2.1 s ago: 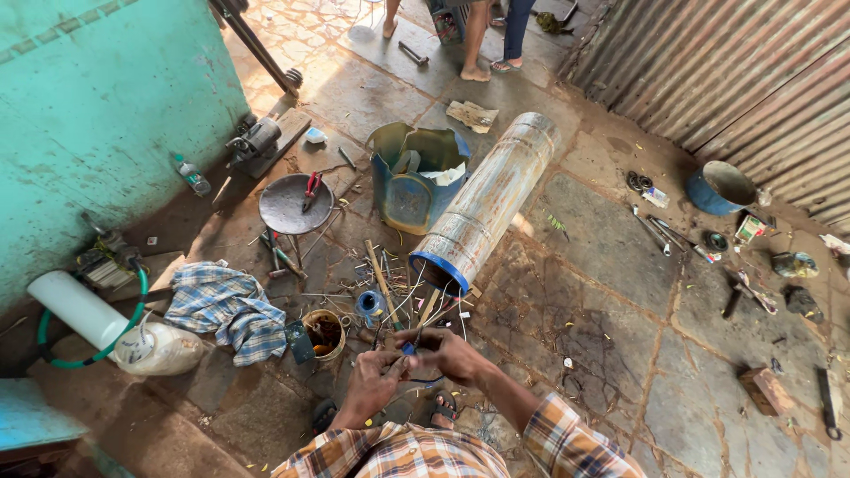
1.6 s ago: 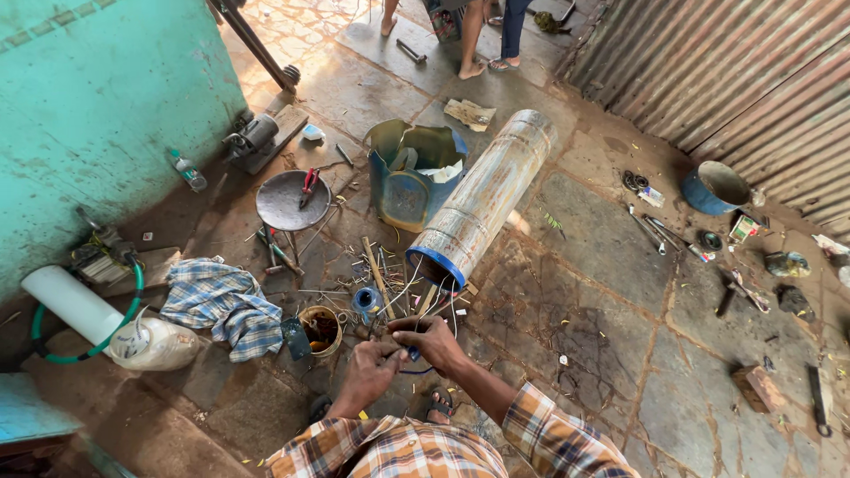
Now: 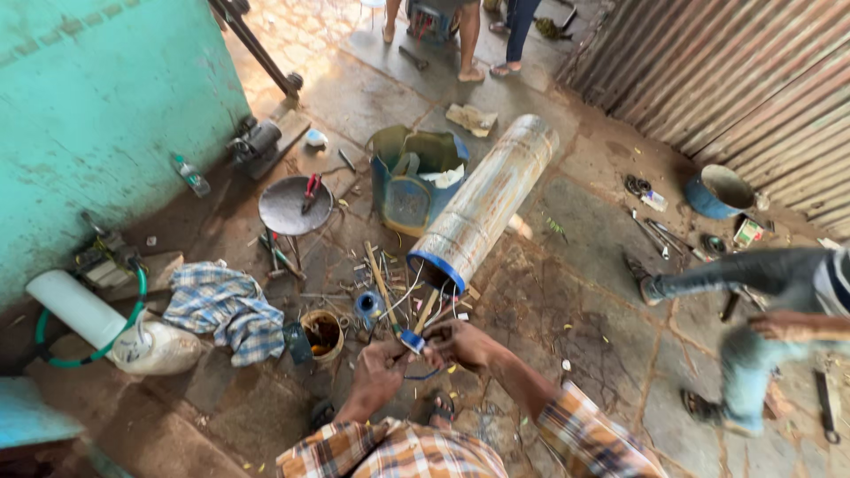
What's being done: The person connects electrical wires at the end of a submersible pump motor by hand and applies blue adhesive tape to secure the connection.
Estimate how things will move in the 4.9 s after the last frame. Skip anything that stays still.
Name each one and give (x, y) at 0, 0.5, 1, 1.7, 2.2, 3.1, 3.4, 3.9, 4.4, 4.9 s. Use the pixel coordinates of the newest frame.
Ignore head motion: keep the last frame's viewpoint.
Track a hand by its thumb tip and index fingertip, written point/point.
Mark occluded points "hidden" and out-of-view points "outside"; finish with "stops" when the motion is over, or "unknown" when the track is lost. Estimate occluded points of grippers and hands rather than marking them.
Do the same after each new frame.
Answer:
blue adhesive tape roll: (413, 341) (419, 343) (429, 358) (414, 335) (422, 349) (407, 339) (402, 331) (417, 340) (416, 335) (415, 333)
bunch of motor lead wires: (410, 344) (409, 347) (414, 349) (410, 344) (415, 346) (406, 330) (400, 325) (421, 330) (414, 329) (413, 328)
right hand: (421, 350)/(415, 339) (433, 357)/(424, 342) (427, 349)/(422, 343) (423, 342)/(412, 337) (428, 353)/(428, 336) (398, 323)/(398, 315) (410, 342)/(415, 347) (424, 346)/(422, 343) (422, 343)/(418, 334) (420, 340)/(404, 325)

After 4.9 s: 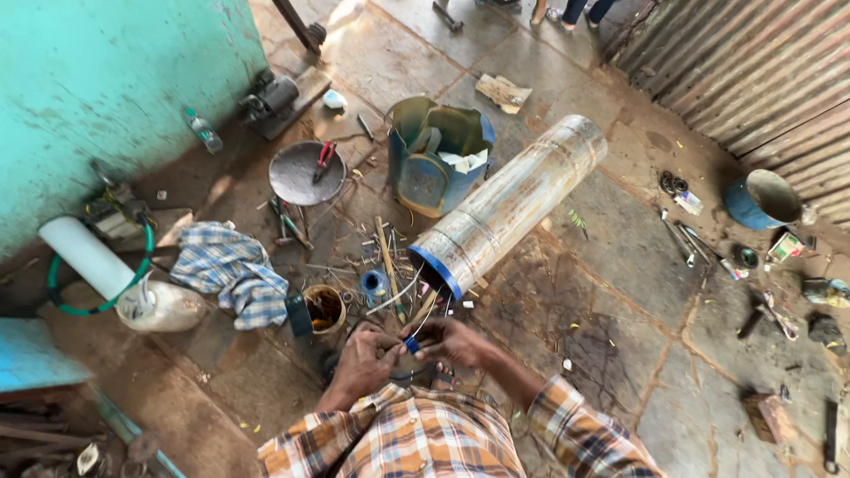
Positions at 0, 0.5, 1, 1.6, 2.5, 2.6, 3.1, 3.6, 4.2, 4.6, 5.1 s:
blue adhesive tape roll: (412, 345) (417, 341) (417, 337) (415, 330) (414, 336) (404, 332) (410, 329) (420, 335) (428, 344) (425, 346) (435, 350)
left hand: (401, 350)/(399, 349) (406, 349)/(407, 347) (407, 347)/(408, 343) (407, 345)/(408, 343) (404, 349)/(407, 341) (406, 352)/(406, 357) (405, 349)/(410, 343) (406, 346)/(408, 337) (410, 351)/(413, 343) (405, 346)/(412, 348) (419, 351)/(422, 346)
right hand: (416, 355)/(402, 333) (417, 355)/(407, 335) (419, 346)/(407, 322) (424, 323)/(411, 318) (429, 347)/(426, 324) (408, 337)/(414, 344) (423, 336)/(415, 327) (426, 332)/(423, 321) (433, 369)/(430, 352) (409, 328)/(409, 332) (425, 333)/(431, 346)

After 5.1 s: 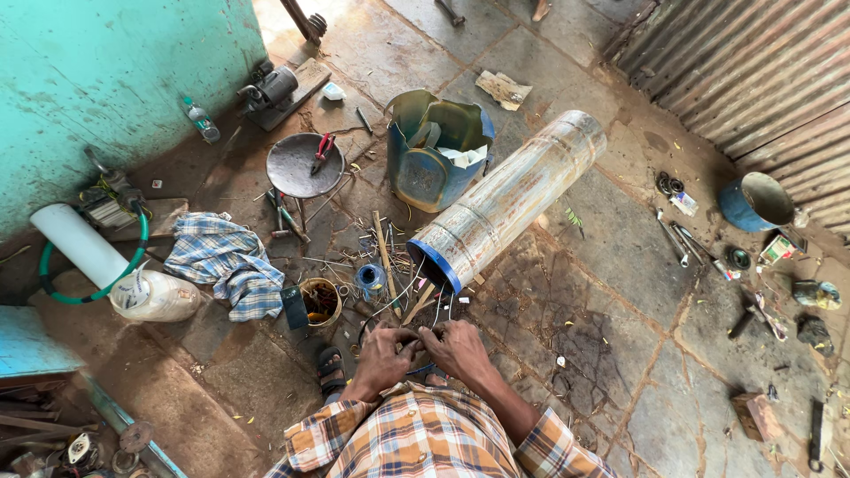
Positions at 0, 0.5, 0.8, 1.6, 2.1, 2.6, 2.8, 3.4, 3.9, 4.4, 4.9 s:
blue adhesive tape roll: (433, 346) (443, 350) (450, 353) (497, 348) (403, 336) (410, 346) (392, 344) (380, 351) (367, 353) (352, 355) (339, 357)
bunch of motor lead wires: (424, 333) (428, 335) (432, 334) (428, 341) (401, 332) (397, 345) (394, 345) (393, 340) (384, 338) (378, 334) (375, 322)
left hand: (416, 347)/(419, 342) (424, 346)/(429, 343) (434, 346)/(433, 340) (421, 368)/(422, 365) (369, 360)/(383, 350) (364, 360)/(368, 351) (367, 364)/(370, 357) (378, 368)/(369, 342) (367, 359)/(370, 350) (351, 363)/(355, 361) (351, 364)/(355, 362)
right hand: (423, 329)/(428, 342) (434, 331)/(437, 345) (453, 329)/(440, 345) (511, 334)/(496, 334) (395, 314)/(378, 323) (402, 326)/(387, 324) (390, 349)/(390, 334) (385, 367)/(380, 330) (365, 359)/(364, 333) (367, 361)/(363, 344) (355, 370)/(373, 361)

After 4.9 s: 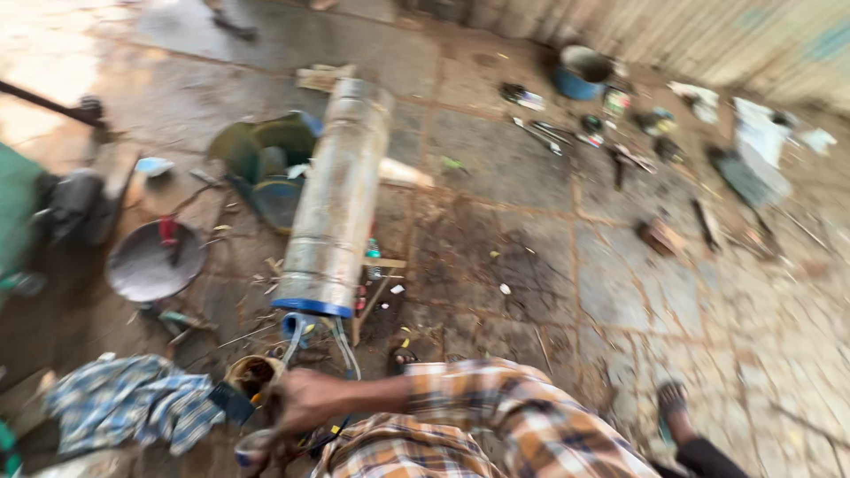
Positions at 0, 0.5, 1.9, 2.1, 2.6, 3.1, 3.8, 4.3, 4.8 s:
blue adhesive tape roll: (255, 453) (254, 451) hidden (275, 412) (273, 411) (278, 404) (265, 406) (279, 399) (278, 402)
bunch of motor lead wires: (283, 386) (255, 390) (251, 401) (267, 410) (272, 410) (277, 410) (268, 406) (275, 402) (281, 393)
left hand: (289, 436)/(293, 431) (262, 428)/(267, 422) (260, 430)/(270, 429) (259, 432)/(262, 424) (265, 432)/(268, 428) (267, 430)/(268, 425) (259, 422)/(264, 410) (270, 413)/(273, 402) (274, 413)/(277, 405)
right hand: (276, 454)/(297, 428) (261, 457)/(277, 426) (226, 432)/(217, 413) (285, 426)/(271, 410) (281, 426)/(266, 414) (288, 422)/(277, 408) (279, 411)/(279, 396) (295, 399)/(286, 393) (287, 413)/(275, 393)

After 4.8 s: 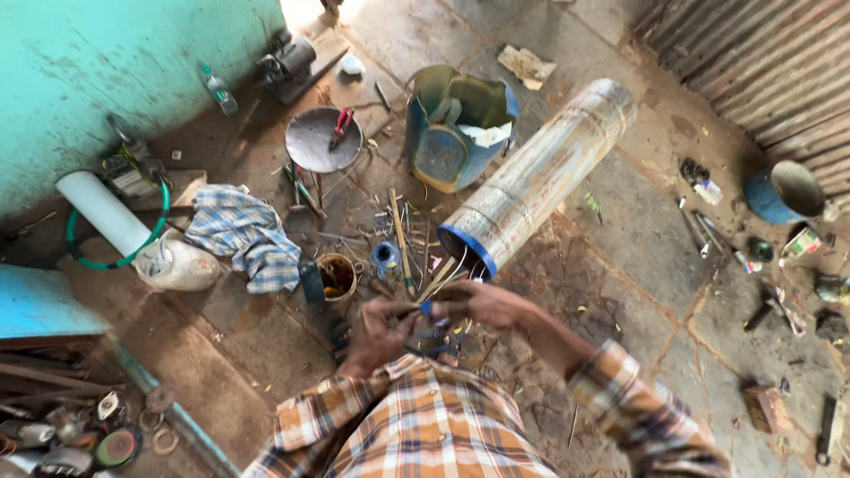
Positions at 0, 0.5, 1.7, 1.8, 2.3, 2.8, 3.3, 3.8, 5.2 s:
blue adhesive tape roll: (428, 309) (431, 307) (414, 296) (424, 311) (427, 307) (430, 311) (433, 310) (437, 311) hidden
left hand: (415, 315)/(418, 310) (412, 319)/(416, 312) (415, 319)/(417, 316) (417, 322)/(415, 318) (420, 322)/(423, 316) (424, 323)/(421, 329) (423, 326)/(427, 323) (428, 319)/(425, 312) (433, 315)/(439, 310)
right hand: (434, 323)/(424, 301) (437, 319)/(430, 301) (415, 305)/(414, 299) (412, 295)/(410, 287) (419, 291)/(415, 281) (421, 294)/(419, 284) (424, 289)/(419, 284) (426, 290)/(422, 283) (426, 288)/(427, 288)

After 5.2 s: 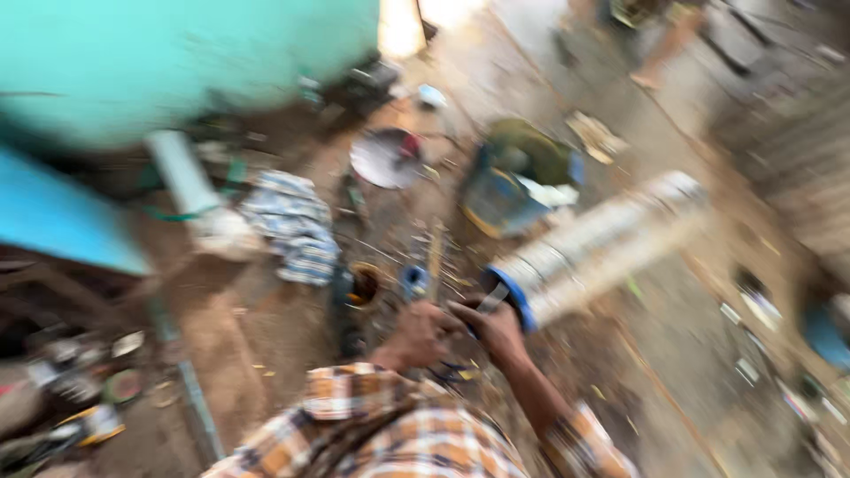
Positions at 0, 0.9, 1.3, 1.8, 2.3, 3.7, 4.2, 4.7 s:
blue adhesive tape roll: hidden (672, 257) (478, 359) (415, 351) (417, 374) (416, 365) (439, 362) (436, 355)
bunch of motor lead wires: (460, 321) (480, 353) (449, 353) (437, 343) (429, 351) (443, 344) (444, 346) (449, 341)
left hand: (456, 335)/(463, 332) (463, 358)/(467, 357) (413, 374)/(416, 361) (410, 366)/(408, 339) (406, 362)/(407, 357) (419, 388)/(420, 387) (414, 365)/(421, 368) (421, 363)/(423, 362)
right hand: (456, 307)/(455, 308) (658, 261)/(657, 259) (471, 374)/(471, 356) (421, 364)/(420, 359) (419, 371)/(421, 376) (421, 350)/(428, 328) (438, 386)/(431, 361) (437, 368)/(429, 339)

